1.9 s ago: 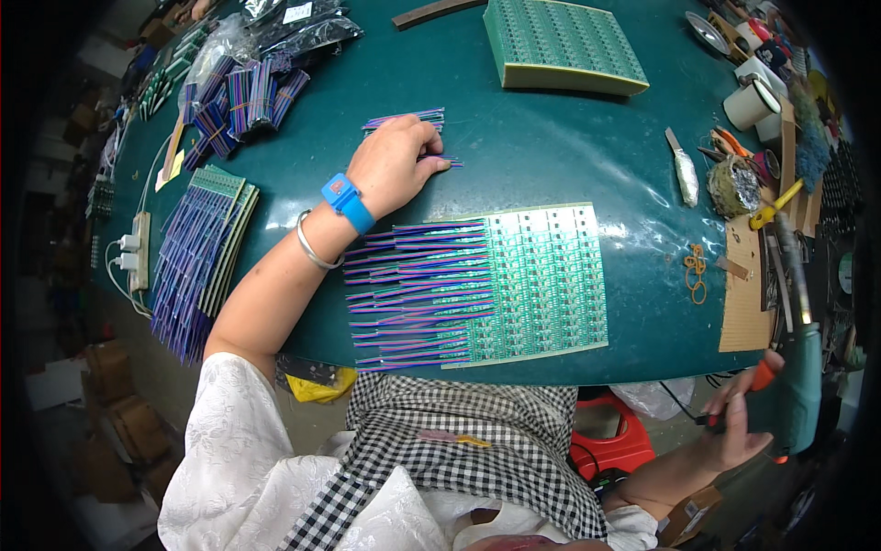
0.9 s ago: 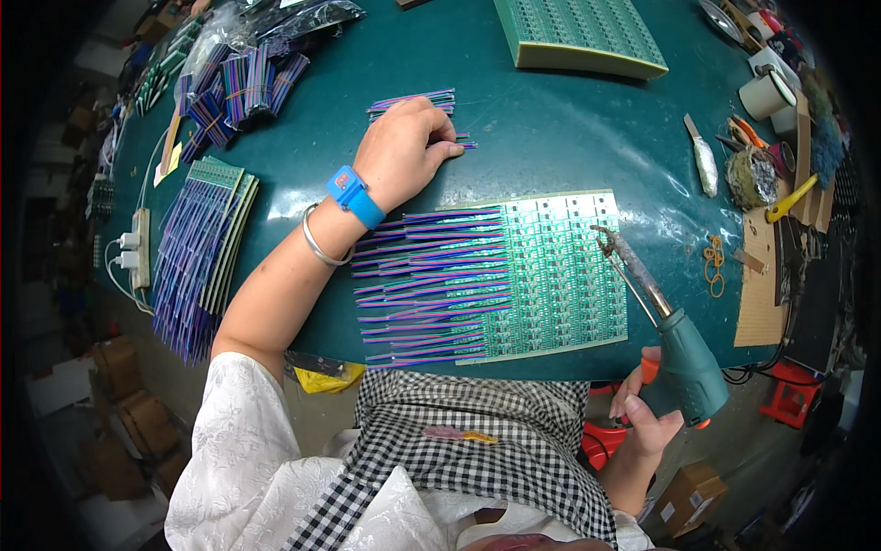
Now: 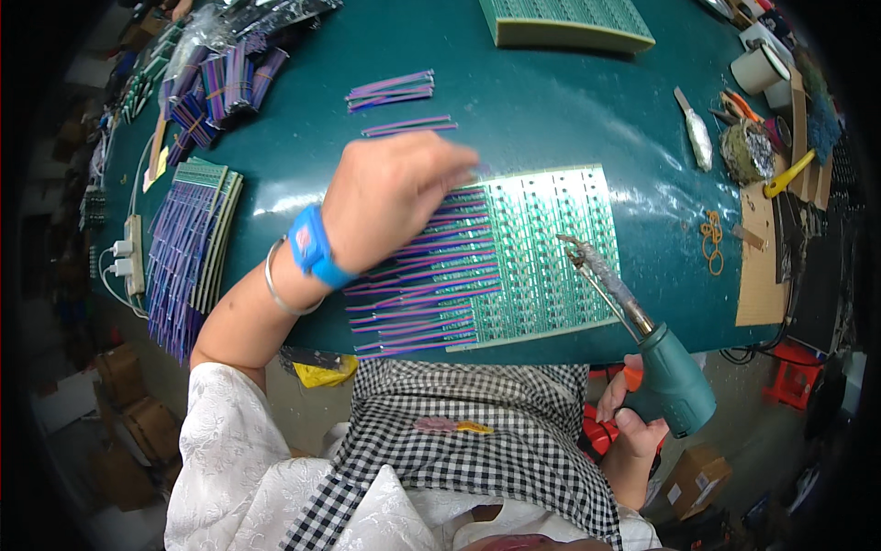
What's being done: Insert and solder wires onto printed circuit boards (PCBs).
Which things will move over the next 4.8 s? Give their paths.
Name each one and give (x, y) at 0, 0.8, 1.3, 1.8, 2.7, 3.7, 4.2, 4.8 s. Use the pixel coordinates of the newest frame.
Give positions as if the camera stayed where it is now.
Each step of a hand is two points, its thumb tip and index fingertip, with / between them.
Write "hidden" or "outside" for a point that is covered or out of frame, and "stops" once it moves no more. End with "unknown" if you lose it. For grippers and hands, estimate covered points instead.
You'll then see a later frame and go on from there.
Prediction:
green soldering gun: (662, 358) (630, 404) (625, 405) (621, 397) (625, 397) (637, 400) (635, 398) (626, 401)
multicolored ribbon wire: (441, 175) (465, 295) stops
left hand: (456, 175)/(470, 155) (462, 322)/(492, 299) (463, 321)/(490, 300) (466, 321)/(491, 301) (460, 323)/(493, 300) (460, 332)/(493, 304) stops
right hand: (614, 415)/(630, 349) (584, 440)/(592, 427) (578, 443)/(588, 433) (569, 435)/(580, 427) (578, 441)/(594, 415) (591, 447)/(600, 415) (582, 445)/(595, 411) (580, 444)/(590, 412)

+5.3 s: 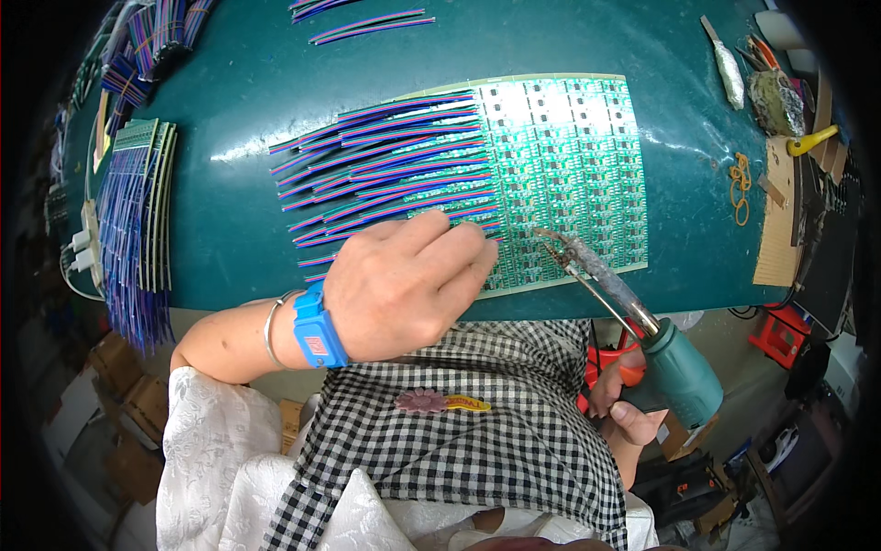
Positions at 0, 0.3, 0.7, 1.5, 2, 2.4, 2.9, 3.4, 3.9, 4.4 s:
green soldering gun: (670, 353) (697, 344) (688, 341) (654, 376) (643, 366) (634, 366) (646, 369) stops
multicolored ribbon wire: (454, 242) (485, 240) stops
multicolored ribbon wire: (374, 29) (374, 29) (384, 33) (454, 265) (455, 256) stops
left hand: (443, 280)/(485, 246) (384, 198)/(396, 177) (399, 30)/(382, 20) (455, 285)/(496, 267) (448, 280)/(490, 258) (451, 280)/(491, 258) (449, 285)/(489, 256) (451, 281)/(491, 258) (450, 282)/(488, 257) (456, 284)/(495, 259)
right hand: (612, 415)/(622, 348) (635, 402)/(648, 335) (630, 396)/(646, 332) (601, 424)/(617, 369) (587, 415)/(596, 386) (577, 411)/(597, 384) (588, 417)/(602, 384) (581, 414)/(604, 385) (583, 411)/(593, 392) (586, 414)/(603, 382)

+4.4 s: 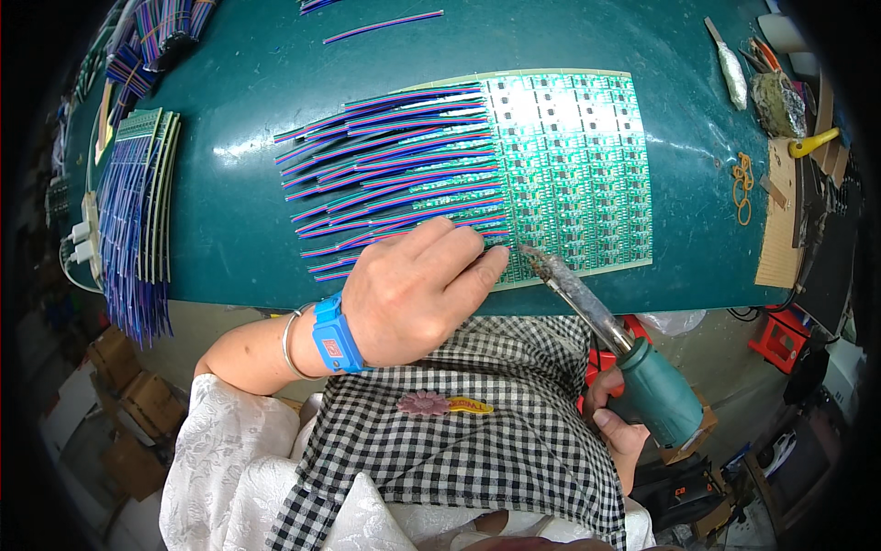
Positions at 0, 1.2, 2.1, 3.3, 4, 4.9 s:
green soldering gun: (644, 372) (640, 372) (683, 358) (668, 375) (641, 373) (644, 376)
multicolored ribbon wire: (465, 252) (465, 252) (461, 254) (493, 248) stops
multicolored ribbon wire: (383, 23) (383, 23) (383, 23) (459, 266) stops
right hand: (588, 414)/(605, 382) (583, 411)/(595, 387) (623, 411)/(642, 346) (612, 430)/(631, 365) (586, 416)/(598, 406) (588, 422)/(602, 388)

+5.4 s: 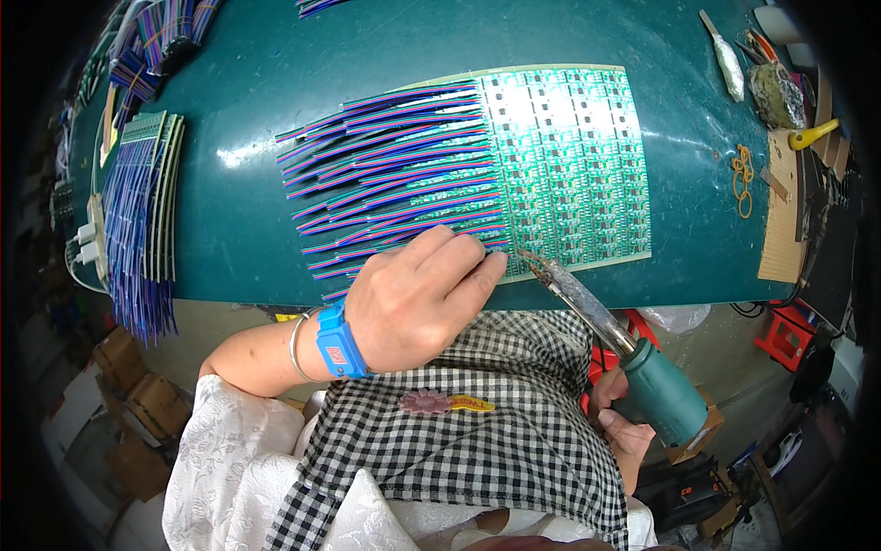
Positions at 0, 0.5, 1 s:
right hand: (597, 408)/(606, 396) (603, 418)/(616, 365) (595, 414)/(608, 380)

